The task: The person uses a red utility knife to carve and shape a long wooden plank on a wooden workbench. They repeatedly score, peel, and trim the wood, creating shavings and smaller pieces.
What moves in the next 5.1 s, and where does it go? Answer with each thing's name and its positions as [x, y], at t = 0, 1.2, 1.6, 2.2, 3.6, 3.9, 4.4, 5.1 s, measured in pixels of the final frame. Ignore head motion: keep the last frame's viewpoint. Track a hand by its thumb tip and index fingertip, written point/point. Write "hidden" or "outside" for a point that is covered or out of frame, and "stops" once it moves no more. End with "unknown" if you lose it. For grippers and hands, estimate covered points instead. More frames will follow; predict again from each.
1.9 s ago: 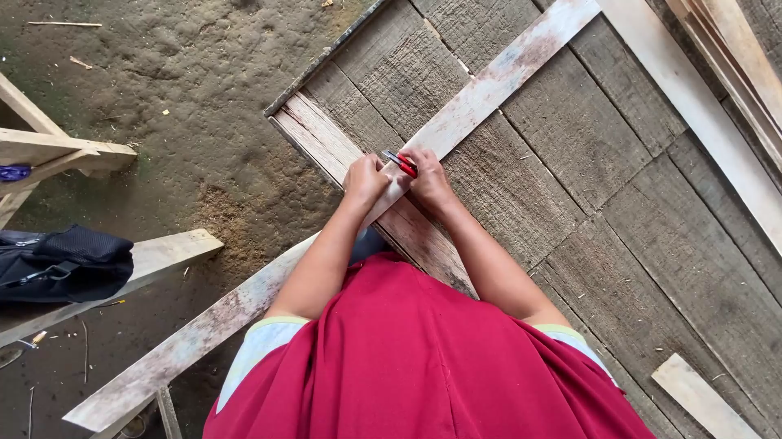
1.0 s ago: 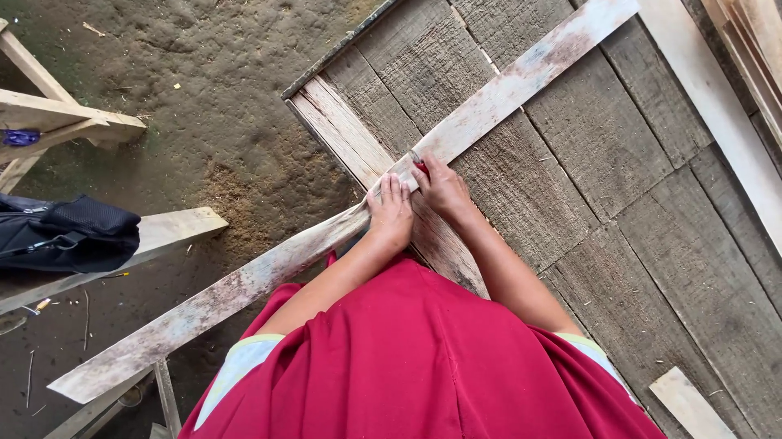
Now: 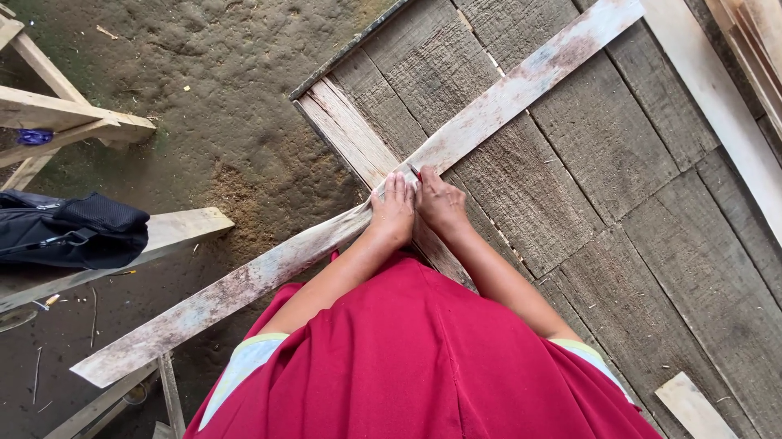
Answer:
red utility knife: [418, 176] [409, 176] [414, 180] [421, 189] [407, 175] [410, 181] [425, 193] [419, 185]
long stained wooden strip: [263, 274] [255, 281] [253, 282] [254, 281] [251, 281] [249, 286] [247, 283] [241, 287]
right hand: [417, 185]/[423, 180] [412, 186]/[416, 180] [423, 192]/[422, 188] [434, 200]/[431, 194] [412, 185]/[418, 179] [411, 188]/[419, 185] [431, 204]/[434, 203] [423, 194]/[427, 191]

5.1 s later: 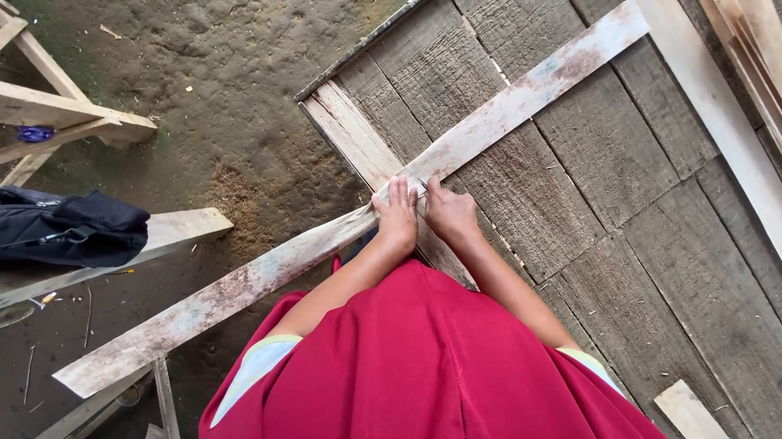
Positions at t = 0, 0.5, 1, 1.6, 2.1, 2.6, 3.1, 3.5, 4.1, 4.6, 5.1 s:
red utility knife: [425, 187] [420, 184] [423, 190] [442, 210] [485, 225] stops
long stained wooden strip: [244, 285] [248, 283] [248, 282] [242, 285] [264, 278] [279, 294] [201, 248] [227, 170] [545, 134] [534, 129] [534, 144]
short pale wooden strip: hidden hidden hidden hidden [531, 105] [532, 103] [469, 89] [486, 92] [493, 96] [497, 84] [514, 62]
left hand: [407, 210]/[415, 190] [413, 210]/[415, 189] [408, 212]/[416, 190] [400, 212]/[412, 192] [406, 220]/[416, 183] [423, 222]/[427, 186] [421, 236]/[430, 212] [455, 272]/[467, 259] [493, 267]/[501, 276] [460, 174]/[443, 155] [456, 144]/[454, 134]
right hand: [428, 196]/[432, 193] [425, 192]/[429, 190] [431, 200]/[432, 198] [442, 215]/[447, 214] [442, 190]/[464, 181] [442, 180]/[457, 175] [446, 191]/[454, 175] [439, 199]/[446, 183] [533, 213]/[547, 187] [512, 215]/[527, 195] [462, 161]/[462, 159]

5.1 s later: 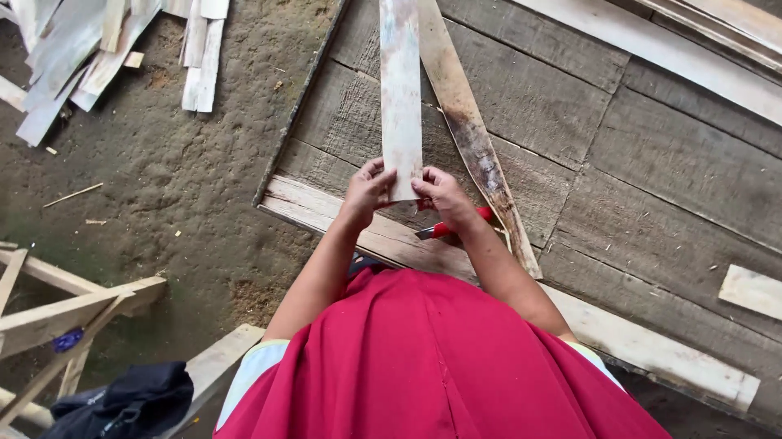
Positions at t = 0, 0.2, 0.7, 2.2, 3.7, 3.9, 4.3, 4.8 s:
short pale wooden strip: [401, 85] [369, 78] [347, 74] [318, 101] [366, 84] [347, 74] [324, 59] [320, 61]
left hand: [398, 168]/[393, 161] [379, 185]/[375, 183] [350, 175]/[347, 176] [205, 90]/[214, 81] [354, 194]/[357, 178] [324, 180]/[325, 160] [319, 201]/[327, 186] [320, 208]/[325, 199]
right hand: [410, 180]/[411, 178] [384, 182]/[392, 175] [354, 175]/[364, 170] [404, 111]/[399, 108] [373, 129]/[399, 97] [357, 136]/[382, 104] [341, 128]/[361, 94] [333, 118]/[358, 88]

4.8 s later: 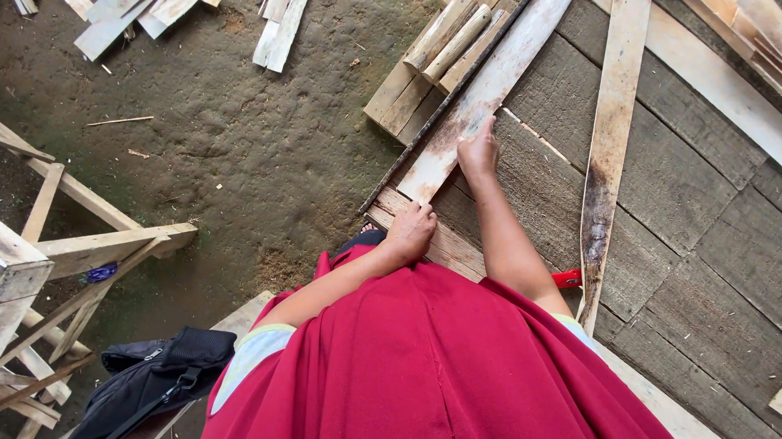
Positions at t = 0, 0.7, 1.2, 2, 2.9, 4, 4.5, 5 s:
short pale wooden strip: [483, 98] [479, 95] [483, 90] [496, 73] stops
left hand: [423, 232]/[429, 224] [418, 210]/[426, 183] [428, 188]/[435, 165] [504, 101]/[523, 58] [529, 60]/[542, 26] [531, 57]/[541, 32] stops
right hand: [455, 144]/[490, 120] [447, 144]/[484, 120] [452, 150]/[477, 116] [518, 82]/[524, 67] [566, 2]/outside outside [557, 3]/outside [556, 0]/outside

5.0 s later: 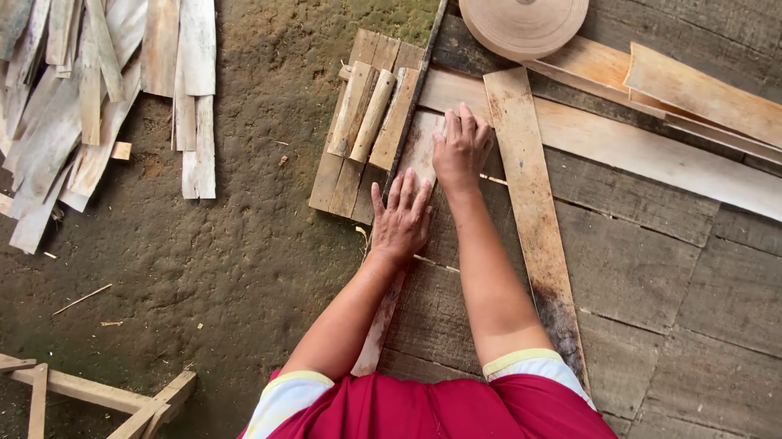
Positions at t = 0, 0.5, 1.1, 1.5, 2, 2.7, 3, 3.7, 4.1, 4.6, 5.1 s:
red utility knife: [544, 431] [544, 431] [544, 431] [544, 431] [544, 431] outside outside [613, 425] outside outside outside
long stained wooden strip: [539, 226] [539, 226] [539, 226] [539, 226] [539, 226] [539, 226] [539, 226] [531, 213] [493, 267] [527, 296] [662, 338]
short pale wooden strip: [402, 219] [398, 235] [392, 258] stops
left hand: [429, 210]/[427, 182] [412, 229]/[413, 193] [339, 363]/[358, 341] [334, 368]/[362, 339] [340, 377]/[362, 344] [498, 385]/[505, 382] [514, 382]/[522, 371] [522, 381]/[525, 368] [533, 415]/[525, 389] outside outside
right hand: [434, 135]/[448, 113] [420, 246]/[421, 226] [365, 387]/[362, 351] [363, 395]/[360, 358] [363, 396]/[363, 354] [529, 396]/[523, 388] [531, 426]/[527, 413] [590, 399]/[595, 389] outside outside outside

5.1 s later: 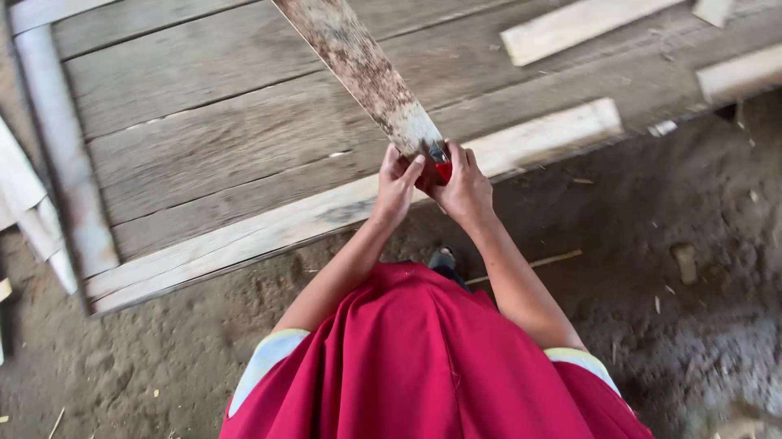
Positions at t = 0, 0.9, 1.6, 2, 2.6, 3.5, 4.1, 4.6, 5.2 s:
red utility knife: [444, 168] outside outside outside outside outside outside outside outside
long stained wooden strip: [385, 98] [711, 42] outside outside outside outside outside outside outside
left hand: [420, 156]/[412, 142] [731, 106]/[730, 99] outside outside outside outside outside outside outside
right hand: [417, 176]/[444, 145] [739, 131]/[775, 111] outside outside outside outside outside outside outside

